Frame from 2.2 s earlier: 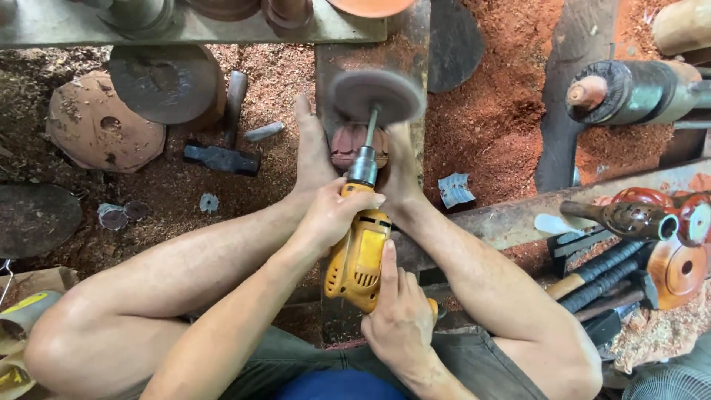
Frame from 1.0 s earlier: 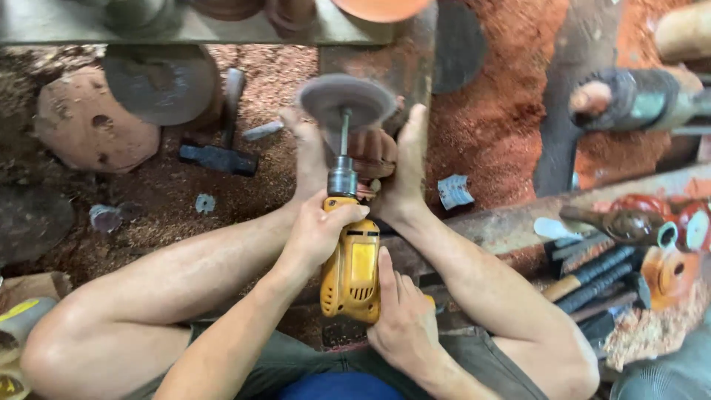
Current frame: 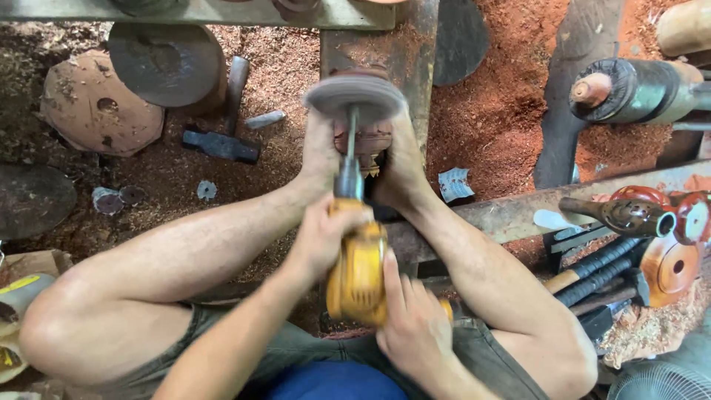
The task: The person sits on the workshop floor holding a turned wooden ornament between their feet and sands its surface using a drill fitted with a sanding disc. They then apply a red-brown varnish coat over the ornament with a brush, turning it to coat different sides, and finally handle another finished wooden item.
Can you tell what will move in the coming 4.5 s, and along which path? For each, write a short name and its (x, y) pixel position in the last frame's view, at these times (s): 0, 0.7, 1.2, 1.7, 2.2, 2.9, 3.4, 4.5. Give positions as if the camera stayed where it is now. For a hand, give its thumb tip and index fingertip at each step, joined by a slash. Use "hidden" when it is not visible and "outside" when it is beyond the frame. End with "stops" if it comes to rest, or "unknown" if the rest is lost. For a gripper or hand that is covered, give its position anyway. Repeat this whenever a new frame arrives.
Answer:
yellow drill with sanding disc: (353, 222) (335, 244) (368, 245) (262, 260) (301, 254) (381, 235) (304, 243) (318, 239)
left hand: (365, 213)/(360, 212) (348, 229)/(342, 224) (386, 237)/(375, 226) (277, 248)/(267, 233) (316, 245)/(309, 234) (398, 229)/(381, 221) (318, 229)/(310, 219) (335, 224)/(325, 216)
right hand: (397, 103)/(366, 104) (397, 93)/(363, 98) (379, 118)/(363, 113) (337, 151)/(385, 102) (374, 205)/(394, 158) (394, 328)/(412, 270) (346, 295)/(369, 229) (325, 333)/(357, 250)

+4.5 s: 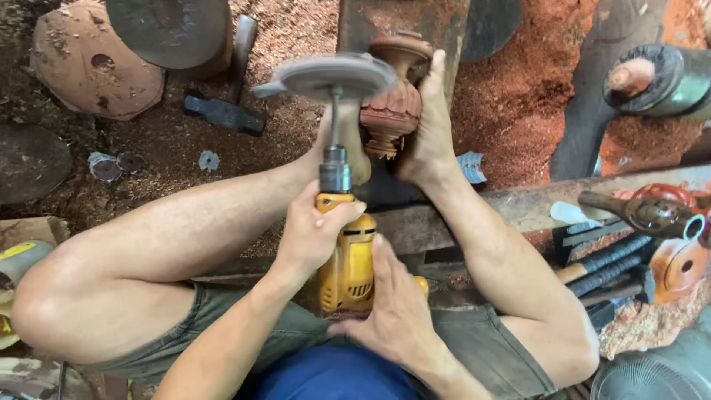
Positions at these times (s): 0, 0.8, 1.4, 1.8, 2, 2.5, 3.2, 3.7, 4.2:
yellow drill with sanding disc: (340, 220) (390, 184) (370, 210) (330, 230) (289, 255) (293, 308) (356, 315) (386, 294) (388, 325)
carved wooden ornament: (392, 98) (392, 98) (392, 98) (392, 98) (413, 93) (435, 93) outside outside (514, 379)
left hand: (359, 206)/(349, 197) (410, 166)/(400, 164) (387, 199)/(377, 192) (343, 217)/(336, 211) (303, 251)/(294, 236) (307, 307)/(308, 293) (369, 292)/(364, 282) (414, 279)/(401, 255) (408, 327)/(400, 281)
right hand: (338, 316)/(380, 235) (395, 273)/(428, 209) (387, 300)/(407, 238) (363, 285)/(397, 201) (374, 133)/(444, 100) (453, 130)/(468, 104) outside outside outside/(482, 388)

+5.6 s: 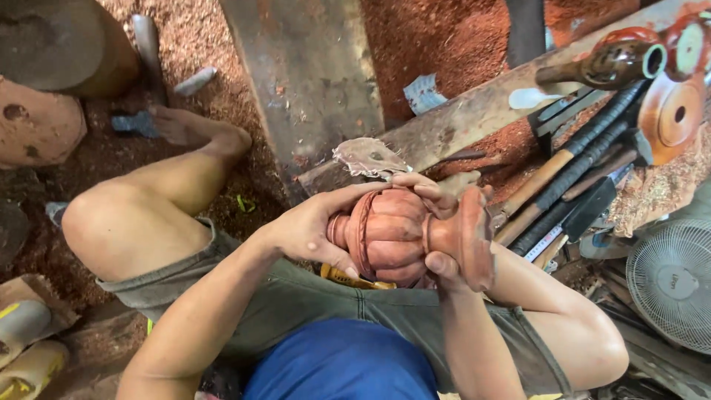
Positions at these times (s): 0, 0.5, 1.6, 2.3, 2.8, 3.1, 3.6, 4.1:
yellow drill with sanding disc: (350, 272) (353, 267) hidden hidden (385, 259) stops
carved wooden ornament: (405, 236) (375, 193) (373, 251) (370, 225) (352, 192) (338, 203) (328, 209) (345, 222)
left hand: (355, 279)/(386, 186) (332, 225)/(334, 155) (313, 256)/(335, 212) (368, 207)/(367, 173) (340, 176)/(338, 145) (302, 181)/(320, 178) (325, 199)/(315, 174) (335, 215)/(335, 183)
right hand: (428, 263)/(414, 185) (341, 254)/(357, 227) (407, 282)/(401, 211) (406, 250)/(401, 212) (505, 79)/(533, 48) (565, 43)/outside outside outside

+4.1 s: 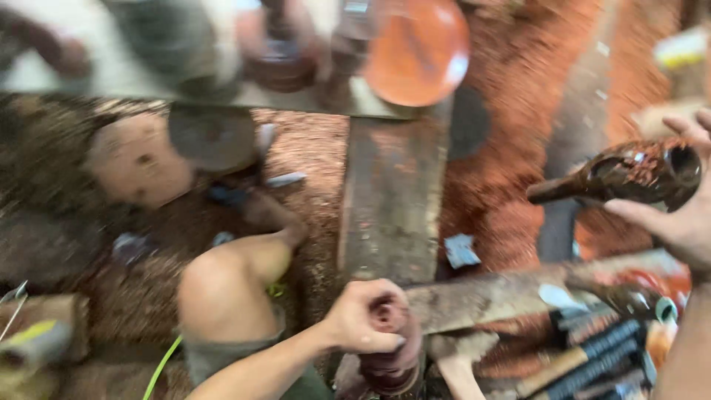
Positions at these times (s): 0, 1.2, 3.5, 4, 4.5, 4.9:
carved wooden ornament: (389, 339) hidden (380, 203) stops
dark glossy wooden vase: (631, 176) (103, 58) hidden hidden hidden hidden
yellow varnish cup: (17, 389) (17, 389) (26, 308) (48, 319) (295, 277) (485, 269)
yellow-handled paintbrush: outside outside outside (155, 311) (360, 293) (545, 276)
left hand: (396, 339)/(401, 308) (415, 288)/(417, 282) (60, 293)/outside (49, 315)/outside (330, 239)/(328, 219) (465, 281)/(498, 270)
right hand: (600, 204)/(677, 125) (105, 79)/outside unknown

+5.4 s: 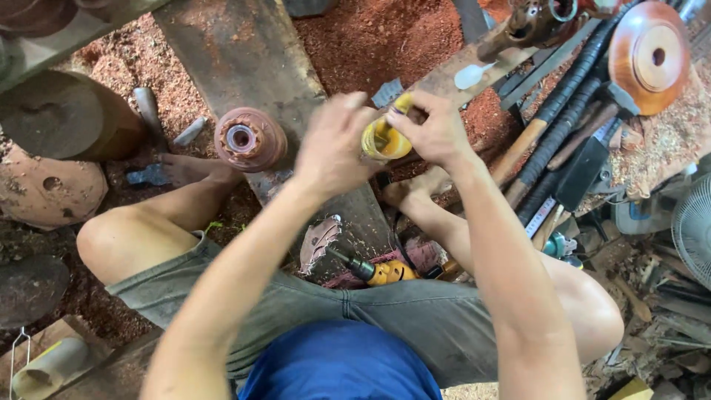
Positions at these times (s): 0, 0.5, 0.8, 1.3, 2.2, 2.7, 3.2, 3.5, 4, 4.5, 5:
carved wooden ornament: (250, 139) (235, 139) (241, 139) (192, 167) (227, 151) (216, 139) (232, 140) (238, 145) (230, 145) (193, 142) (159, 168)
yellow varnish cup: (386, 139) (361, 141) stops
yellow-handled paintbrush: (398, 111) (387, 127) (391, 123) (401, 140) (433, 164) (427, 166) (438, 160) (435, 154) (253, 114) (244, 84) (189, 105)
left hand: (371, 166)/(365, 108) (258, 155)/(207, 108) (254, 150)/(201, 123) (158, 198)/(132, 170) (224, 212)/(209, 143) (185, 192)/(216, 153) (231, 208)/(233, 162) (232, 212)/(205, 130) (227, 201)/(187, 140) (177, 209)/(174, 155) (127, 249)/(123, 159)
right hand: (393, 119)/(402, 110) (380, 129)/(380, 122) (382, 127)/(382, 119) (395, 139)/(396, 131) (430, 162)/(435, 161) (426, 161)/(430, 160) (445, 155)/(448, 156) (448, 154)/(444, 146) (270, 116)/(272, 111) (247, 76)/(255, 75) (210, 97)/(207, 88)

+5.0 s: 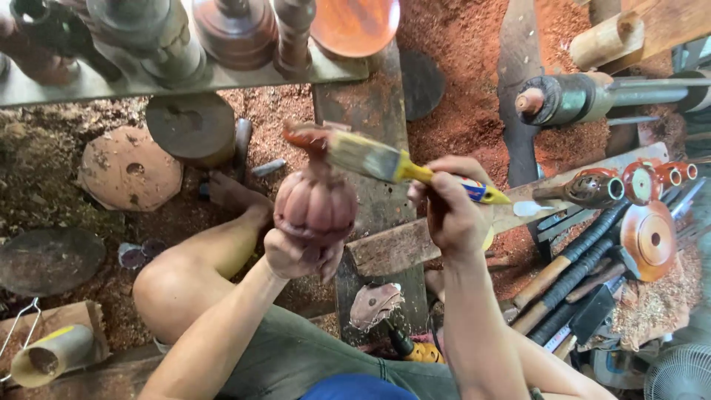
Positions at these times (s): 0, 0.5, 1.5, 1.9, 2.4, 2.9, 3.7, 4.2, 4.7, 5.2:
carved wooden ornament: (317, 194) (321, 182) (291, 168) (300, 179) (301, 176) (291, 180) (315, 173) (303, 174) (293, 200) (287, 188)
yellow-handled paintbrush: (420, 173) (425, 178) (380, 194) (406, 189) (407, 242) (349, 213) (360, 207) (391, 203) (406, 212) (310, 299)
left hand: (300, 256)/(326, 184) (314, 242)/(314, 164) (257, 192)/(254, 147) (260, 180)/(259, 151) (265, 178)/(261, 154) (261, 185)/(257, 155) (302, 218)/(301, 201) (289, 239)/(312, 206) (277, 224)/(316, 209) (274, 205)/(323, 220)
right hand: (444, 176)/(442, 169) (436, 171)/(437, 171) (389, 198)/(395, 199) (412, 183)/(416, 191) (406, 237)/(409, 239) (339, 219)/(350, 228) (354, 218)/(353, 211) (387, 218)/(388, 212) (403, 231)/(405, 220) (305, 342)/(310, 328)

